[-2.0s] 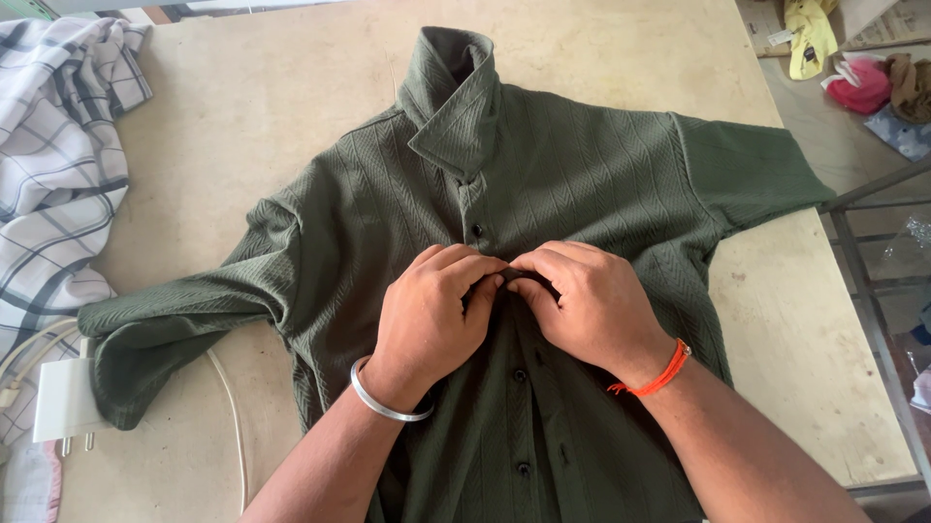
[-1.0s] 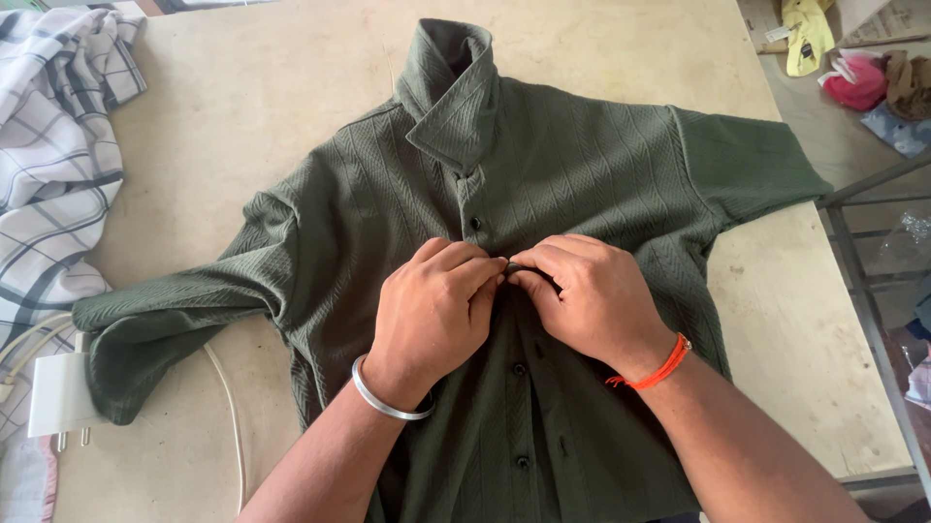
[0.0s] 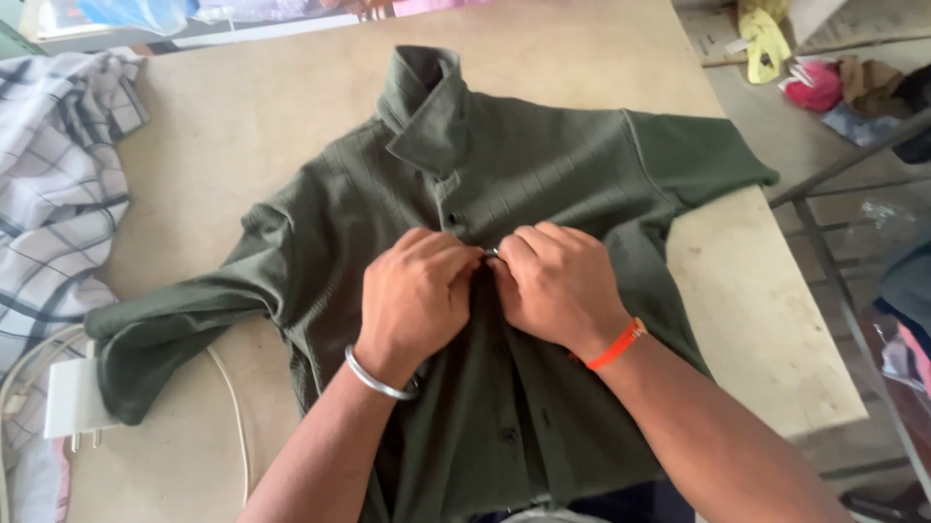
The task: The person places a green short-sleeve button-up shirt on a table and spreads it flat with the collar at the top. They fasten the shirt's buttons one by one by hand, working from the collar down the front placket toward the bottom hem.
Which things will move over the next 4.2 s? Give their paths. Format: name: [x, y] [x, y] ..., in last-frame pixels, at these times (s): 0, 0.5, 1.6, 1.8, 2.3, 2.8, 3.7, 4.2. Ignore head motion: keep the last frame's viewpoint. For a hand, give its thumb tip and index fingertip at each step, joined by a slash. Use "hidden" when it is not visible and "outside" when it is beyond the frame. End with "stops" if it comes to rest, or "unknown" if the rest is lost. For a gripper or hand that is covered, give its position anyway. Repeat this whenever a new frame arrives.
green button-up shirt: [492, 291] [497, 318] [491, 320] [494, 316] [462, 261] [475, 254] [497, 293] [490, 296]
left hand: [470, 261]/[479, 255] [476, 288]/[485, 277] [466, 286]/[482, 273] [450, 263]/[442, 211] [408, 206]/[381, 140] [430, 267]/[405, 185] [471, 503]/[470, 443] outside/[480, 479]
right hand: [498, 256]/[517, 264] [505, 286]/[503, 279] [503, 293]/[518, 289] [511, 266]/[513, 231] [490, 223]/[504, 144] [523, 227]/[522, 165] outside/[616, 466] [574, 515]/[601, 479]

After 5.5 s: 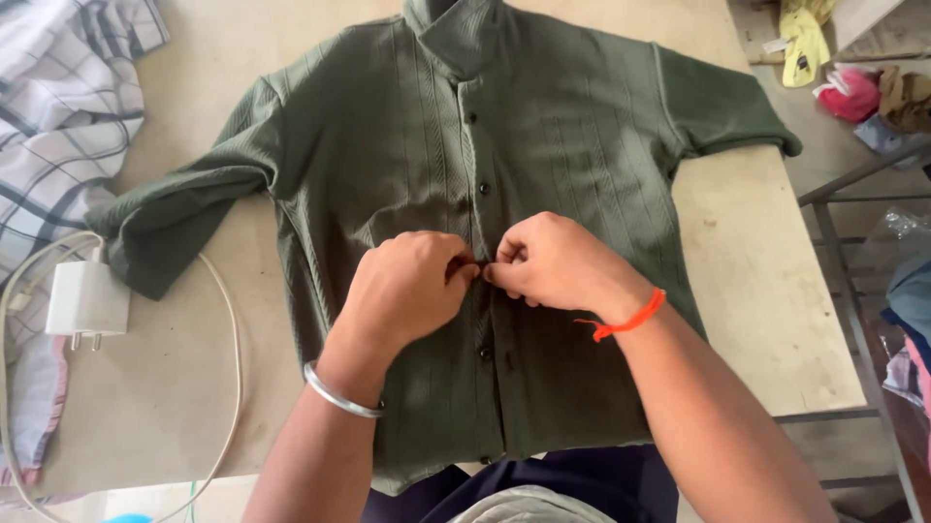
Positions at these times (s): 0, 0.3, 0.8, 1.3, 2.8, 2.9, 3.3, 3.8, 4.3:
left hand: [471, 266]/[466, 267] [478, 278]/[470, 274] [482, 282]/[474, 275] [483, 273]/[478, 273] [474, 266]/[477, 274] stops
right hand: [492, 272]/[511, 277] [499, 267]/[507, 275] [501, 266]/[503, 276] [508, 267]/[513, 274] [510, 274]/[499, 274] [507, 275]/[494, 272] [496, 279]/[493, 263] [496, 275]/[504, 278] [506, 270]/[507, 275]

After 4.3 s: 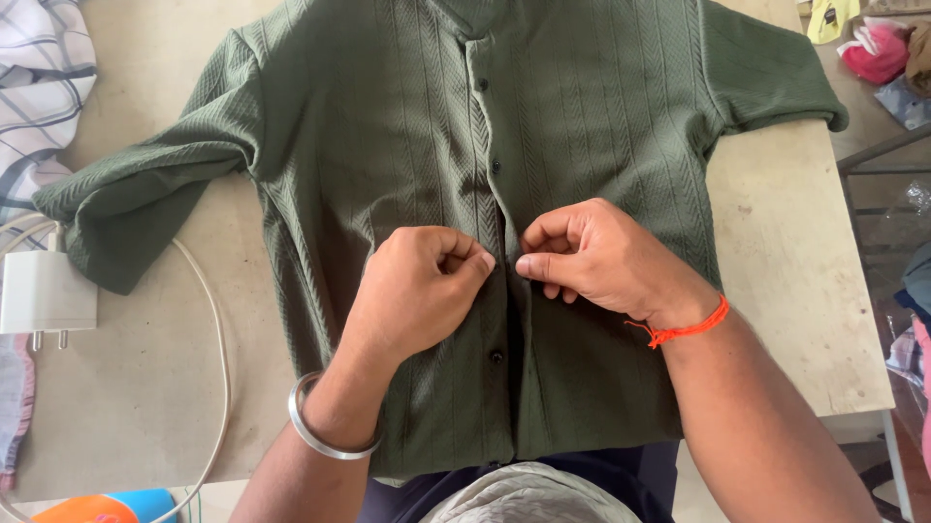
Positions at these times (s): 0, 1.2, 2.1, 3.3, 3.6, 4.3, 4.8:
left hand: [486, 259]/[479, 262] [489, 255]/[482, 263] [505, 265]/[482, 282] [486, 269]/[487, 255] [500, 274]/[479, 260] [490, 275]/[471, 279] [478, 276]/[483, 261]
right hand: [521, 263]/[520, 268] [513, 264]/[515, 269] [506, 273]/[509, 270] [508, 267]/[507, 259] [511, 264]/[511, 260] [507, 275]/[506, 271] [497, 285]/[507, 260]

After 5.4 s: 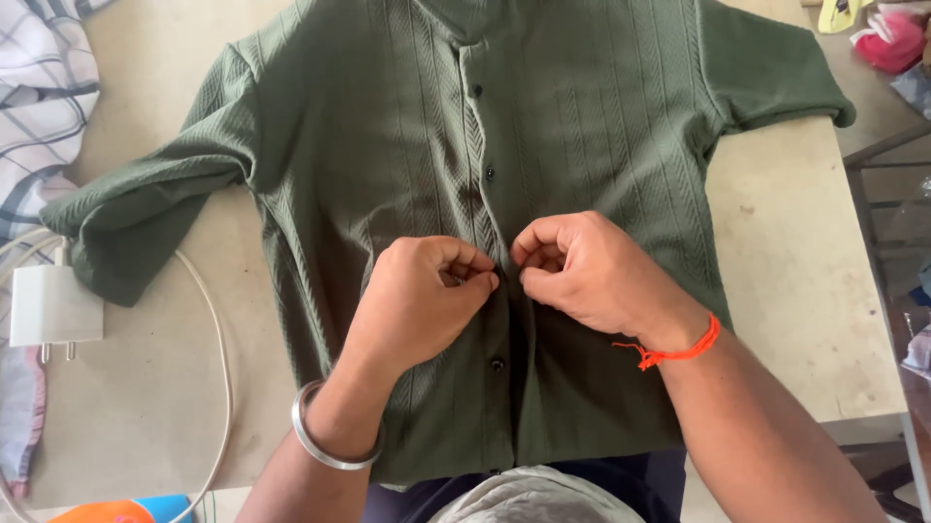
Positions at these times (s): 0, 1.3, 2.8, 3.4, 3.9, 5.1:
green button-up shirt: [496, 221] [492, 221] [483, 224] [478, 223] [485, 227] [481, 244]
left hand: [491, 276]/[486, 265] [482, 276]/[484, 262] [478, 269]/[475, 264] [475, 277]/[475, 265] [482, 278]/[481, 264] [480, 435]/[477, 394]
right hand: [525, 276]/[519, 274] [513, 276]/[512, 272] [491, 282]/[492, 270] [493, 281]/[502, 273] [503, 276]/[500, 277] [505, 449]/[528, 431]

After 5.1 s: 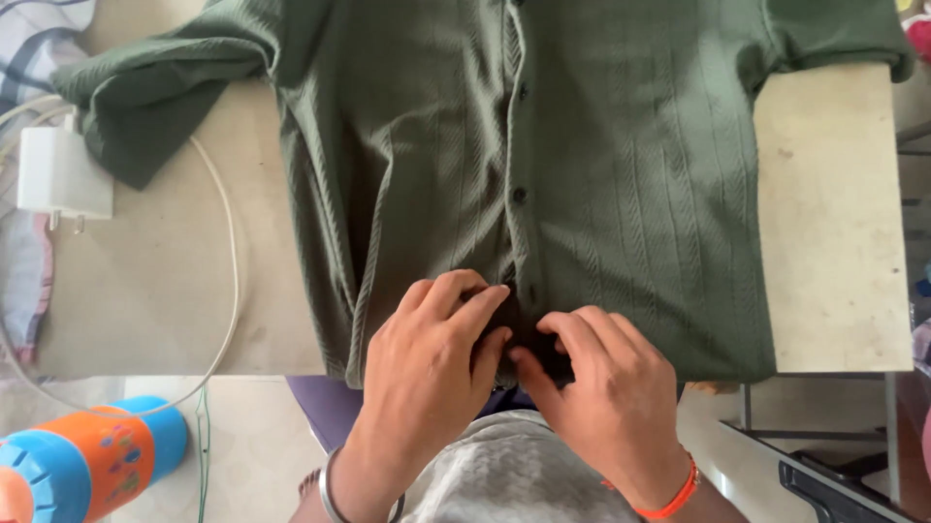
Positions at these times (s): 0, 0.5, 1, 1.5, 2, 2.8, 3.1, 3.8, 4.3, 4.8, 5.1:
green button-up shirt: [521, 144] [515, 163] [510, 167] [519, 159] [519, 159] [521, 164] [520, 161] [519, 152] [518, 146] [522, 158] [517, 170]
left hand: [501, 334]/[501, 295] [498, 328]/[505, 292] [511, 312]/[504, 314] [522, 302]/[512, 306] [520, 298]/[506, 305] [524, 302]/[510, 310] [522, 302]/[513, 306] [518, 290]/[514, 299] [517, 294]/[510, 296] [526, 300]/[517, 305] [521, 304]/[511, 307]
right hand: [522, 354]/[547, 338] [517, 348]/[540, 313] [555, 329]/[553, 308] [534, 323]/[544, 297] [563, 317]/[559, 310] [554, 320]/[553, 311] [560, 322]/[547, 306] [537, 321]/[545, 290] [549, 309]/[556, 292] [553, 326]/[555, 306] [569, 328]/[568, 325]

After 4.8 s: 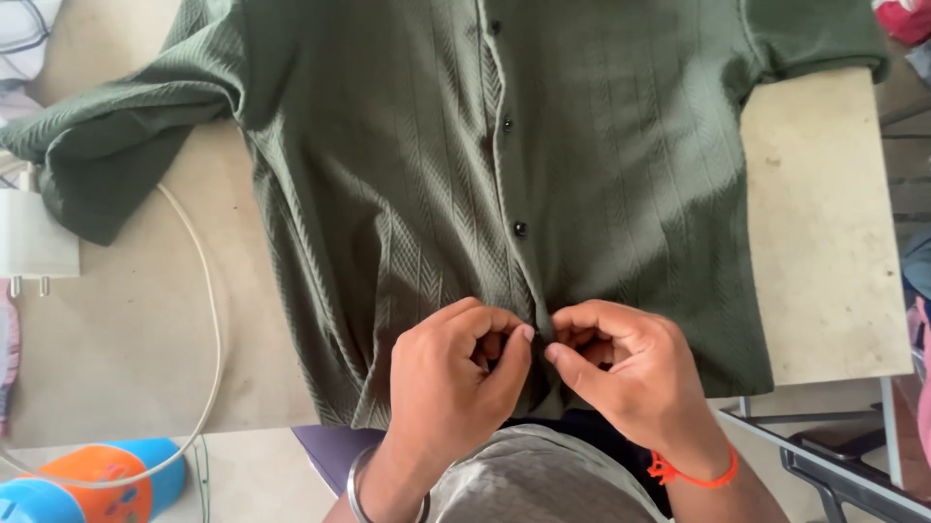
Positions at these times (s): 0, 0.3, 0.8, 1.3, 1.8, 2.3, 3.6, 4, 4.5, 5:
right hand: [555, 349]/[555, 328] [570, 349]/[569, 346] [550, 345]/[557, 348] [565, 333]/[561, 336] [559, 338]/[552, 341] [548, 353]/[545, 334] [541, 352]/[550, 324] [541, 353]/[549, 325] [542, 356]/[548, 328] [547, 350]/[551, 328]

